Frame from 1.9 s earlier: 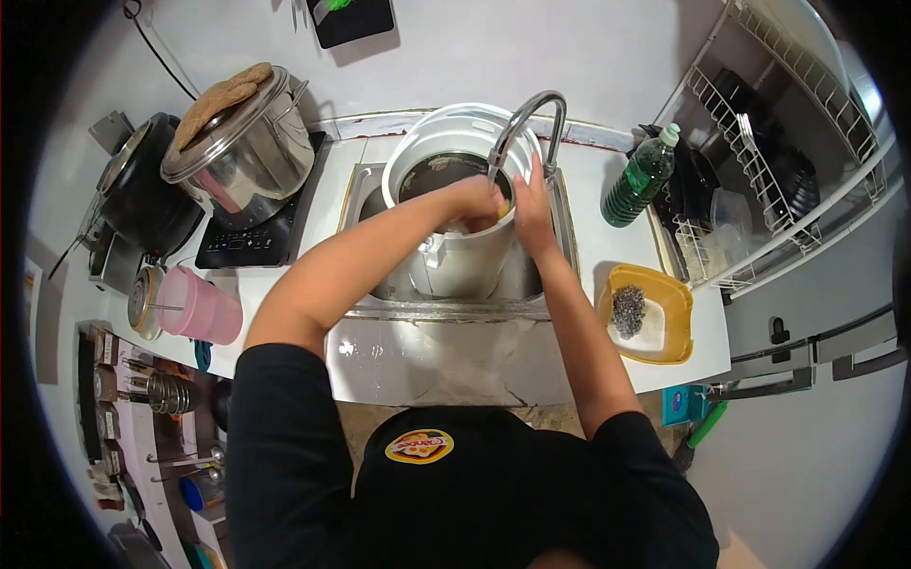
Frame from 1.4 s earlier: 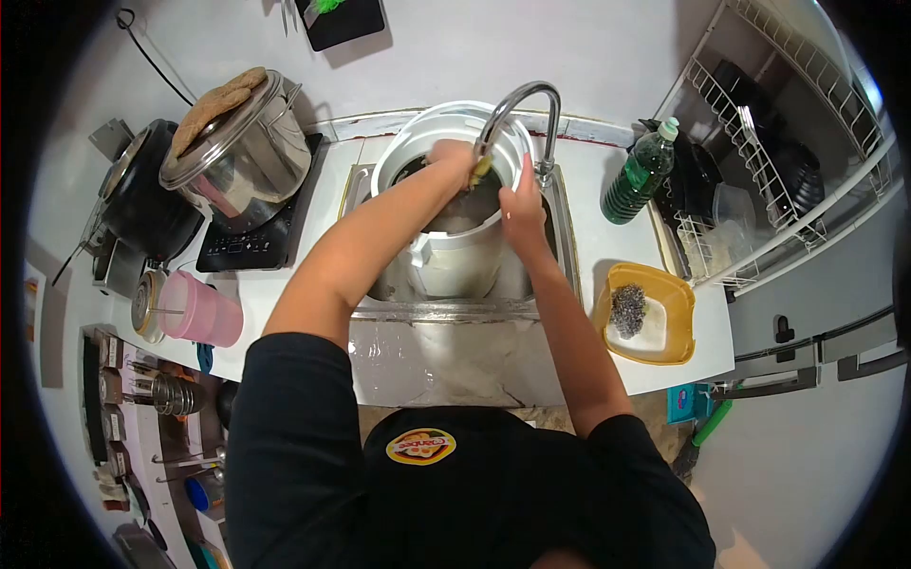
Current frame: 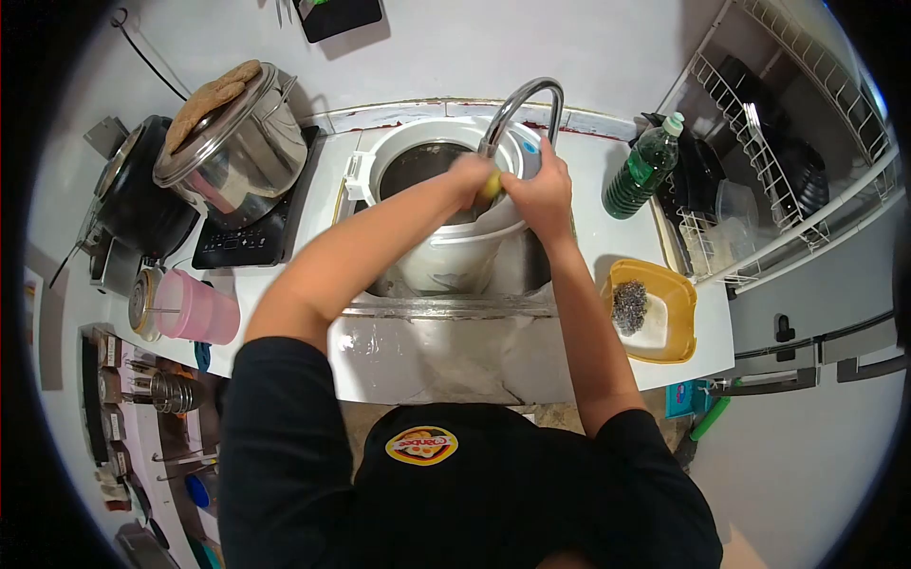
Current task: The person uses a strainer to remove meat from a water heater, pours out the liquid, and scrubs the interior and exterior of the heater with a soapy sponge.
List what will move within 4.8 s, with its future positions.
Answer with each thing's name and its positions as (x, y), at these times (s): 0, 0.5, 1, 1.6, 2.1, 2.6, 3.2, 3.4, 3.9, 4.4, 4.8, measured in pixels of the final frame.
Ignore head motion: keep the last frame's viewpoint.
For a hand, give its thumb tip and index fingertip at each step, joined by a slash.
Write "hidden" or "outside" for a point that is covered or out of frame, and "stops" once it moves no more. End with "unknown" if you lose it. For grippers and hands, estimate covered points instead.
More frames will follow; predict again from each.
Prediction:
yellow and green sponge: (488, 186) (483, 178) (474, 176) (463, 173) (451, 184) (465, 159) (442, 201) (437, 211) (451, 141) (439, 223) hidden
steel wool scrubber: (629, 306) (629, 306) (629, 306) (629, 306) (643, 303) (525, 155) (480, 154) (483, 189) (469, 140) (455, 208) (451, 231)
left hand: (488, 169)/(488, 178) (453, 173)/(453, 171) (458, 224)/(456, 231) (485, 147)/(470, 161) (475, 167)/(465, 178) (470, 125)/(486, 131) (489, 168)/(470, 151) (490, 195)/(491, 174) (483, 162)/(472, 151) (452, 213)/(453, 206) (445, 232)/(449, 230)
right hand: (508, 176)/(548, 141) (507, 177)/(548, 142) (502, 171)/(543, 136) (640, 265)/(646, 259) (636, 323)/(641, 307) (527, 179)/(533, 150) (556, 157)/(545, 151) (538, 147)/(526, 147) (515, 146)/(508, 141) (518, 173)/(511, 169) (528, 114)/(508, 110)

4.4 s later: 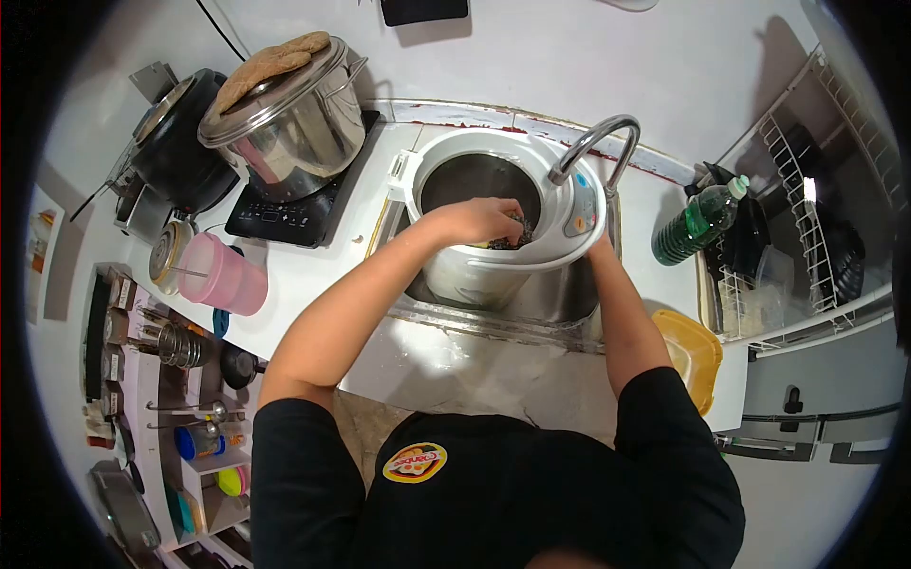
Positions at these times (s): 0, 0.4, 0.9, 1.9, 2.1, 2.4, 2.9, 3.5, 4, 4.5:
white electric water heater pot: (492, 208) (492, 219) (450, 253) (426, 233) (426, 229) (435, 236) (439, 234) (458, 241) (453, 238) (439, 231)
yellow and green sponge: (498, 243) hidden hidden hidden hidden (455, 217) (457, 216) (459, 216) (423, 207) (381, 199)
steel wool scrubber: (518, 232) (507, 253) (457, 291) hidden hidden hidden hidden hidden hidden hidden
left hand: (514, 237)/(514, 227) (501, 252)/(504, 250) (460, 302)/(454, 273) (479, 274)/(490, 274) (490, 241)/(504, 243) (486, 234)/(493, 233) (496, 219)/(513, 226) (471, 257)/(487, 246) (506, 230)/(519, 235) (406, 251)/(421, 238)
right hand: (575, 200)/(569, 193) (609, 153)/(589, 143) (521, 241)/(569, 204) (429, 218)/(448, 145) (431, 222)/(444, 144) (445, 226)/(459, 146) (455, 230)/(473, 151) (473, 236)/(490, 160) (471, 224)/(483, 148) (437, 199)/(441, 133)

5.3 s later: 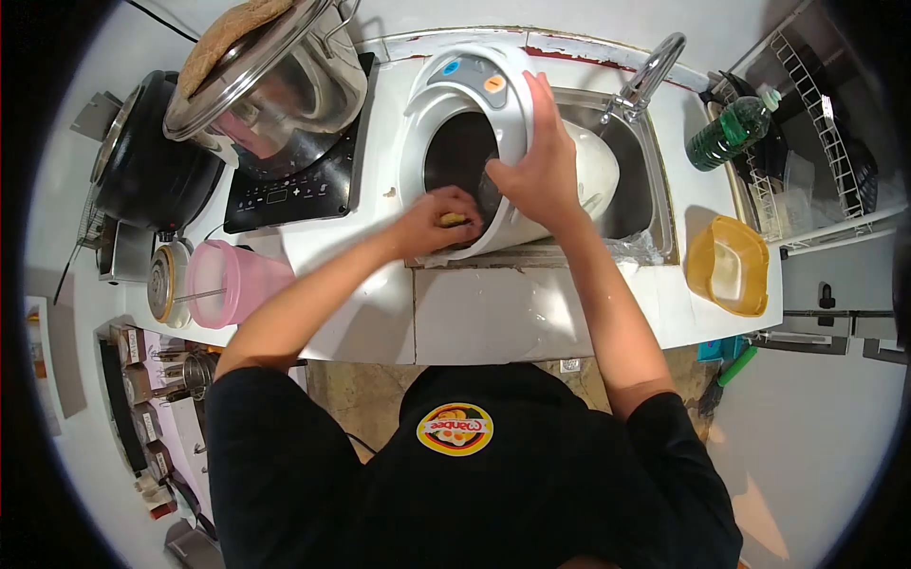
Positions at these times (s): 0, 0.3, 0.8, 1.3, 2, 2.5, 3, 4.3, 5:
white electric water heater pot: (495, 159) (474, 161) (470, 157) (484, 165) (504, 176) (498, 180) (506, 175) (500, 177) (509, 179)
yellow and green sponge: (454, 219) (465, 206) (479, 191) (488, 181) hidden hidden hidden (581, 174) hidden
left hand: (475, 233)/(478, 227) (451, 193)/(455, 188) (534, 222)/(535, 218) (533, 181)/(532, 177) (517, 208)/(523, 201) (532, 217)/(537, 199) (536, 170)/(546, 154) (548, 135)/(579, 140) (548, 221)/(550, 201)
right hand: (504, 153)/(534, 72) (487, 130)/(484, 56) (470, 110)/(450, 68) (483, 159)/(505, 93) (569, 136)/(516, 94) (556, 135)/(499, 93) (557, 133)/(507, 90) (569, 142)/(521, 94) (579, 144)/(533, 93)

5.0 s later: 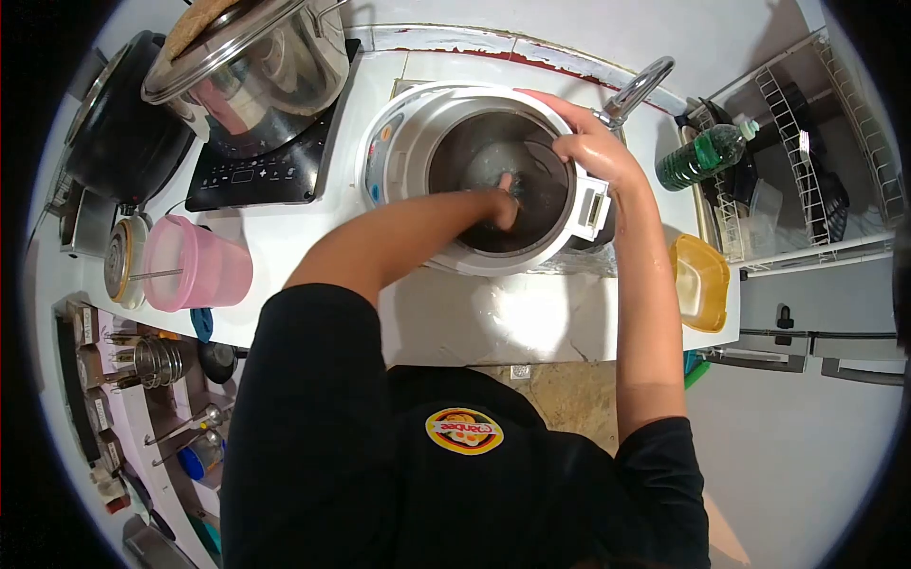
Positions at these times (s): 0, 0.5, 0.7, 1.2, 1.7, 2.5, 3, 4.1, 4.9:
yellow and green sponge: hidden hidden hidden hidden hidden (553, 148) (480, 244) hidden hidden
steel wool scrubber: (514, 185) (517, 175) (518, 171) (521, 161) hidden hidden hidden hidden hidden
left hand: (513, 226)/(516, 206) (532, 170)/(532, 172) (529, 203)/(528, 203) (521, 207)/(536, 185) (505, 217)/(504, 203) (528, 118)/(518, 105) (456, 227)/(465, 218) (539, 215)/(540, 209) (467, 206)/(474, 194)
right hand: (558, 151)/(519, 97) (557, 148)/(514, 97) (556, 149)/(517, 98) (558, 150)/(519, 98) (564, 153)/(524, 101) (533, 107)/(511, 94) (520, 116)/(502, 92) (494, 116)/(480, 94) (490, 117)/(473, 91)

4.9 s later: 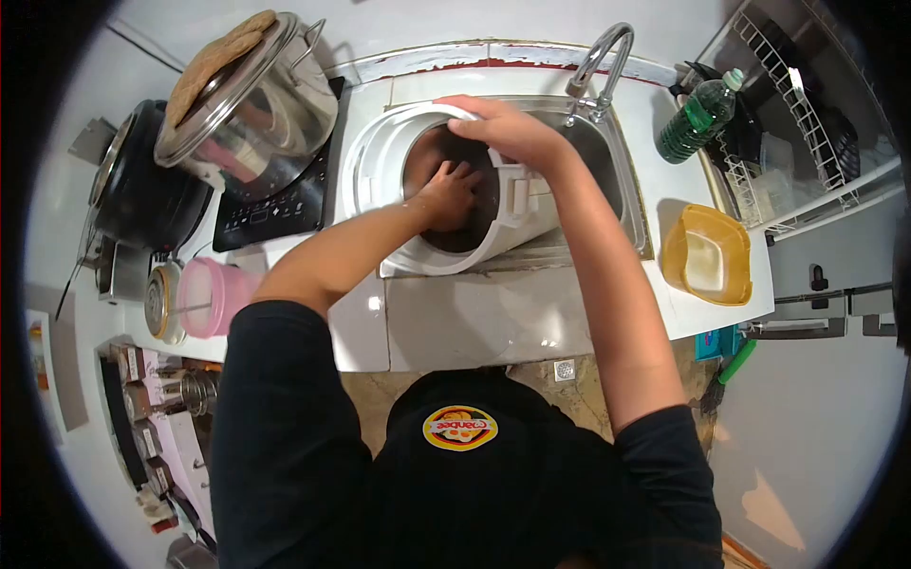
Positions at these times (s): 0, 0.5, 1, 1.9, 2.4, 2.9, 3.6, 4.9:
white electric water heater pot: (447, 188) (451, 184) (453, 189) (492, 170) (509, 170) (475, 64) (399, 255) (375, 249)
left hand: (465, 214)/(473, 201) (545, 168)/(560, 175) (501, 196)/(500, 196) (422, 229)/(414, 191) (452, 224)/(452, 181) (443, 231)/(388, 99) (464, 293)/(383, 158) (487, 255)/(408, 117)
right hand: (451, 127)/(435, 106) (449, 124)/(436, 104) (447, 123)/(436, 104) (576, 151)/(556, 104) (584, 235)/(607, 151) (718, 110)/(649, 58) (521, 218)/(453, 199) (472, 217)/(414, 218)

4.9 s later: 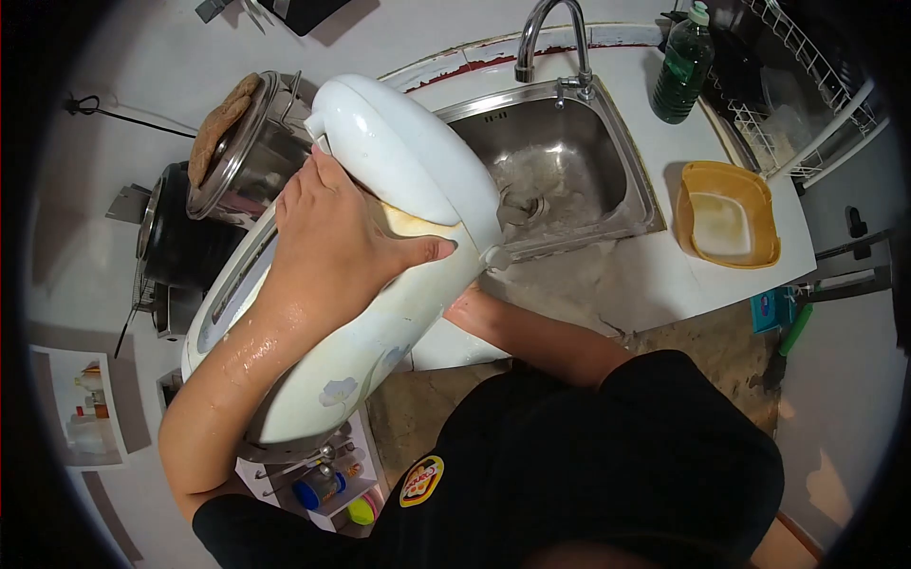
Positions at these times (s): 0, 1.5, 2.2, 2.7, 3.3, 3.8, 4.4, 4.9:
white electric water heater pot: (349, 263) (433, 155) (465, 184) (406, 200) (494, 171) (484, 166) (546, 116) (539, 118)
yellow and green sponge: (354, 322) (354, 322) (359, 314) (363, 309) (344, 270) (736, 214) (719, 216) (719, 216)
steel wool scrubber: (330, 313) (330, 313) (330, 313) (338, 299) (318, 257) (746, 192) (667, 127) (667, 127)
left hand: (425, 253)/(335, 155) (400, 262)/(379, 222) (370, 276)/(366, 252) (373, 332)/(355, 286) (353, 275)/(334, 241) (747, 219)/(752, 176) (704, 75)/(659, 20) (716, 76)/(697, 35)
right hand: (446, 220)/(398, 230) (574, 124)/(537, 113) (563, 196)/(566, 172) (466, 215)/(478, 154) (563, 197)/(575, 168) (517, 226)/(553, 194) (591, 160)/(615, 129) (671, 151)/(667, 143)

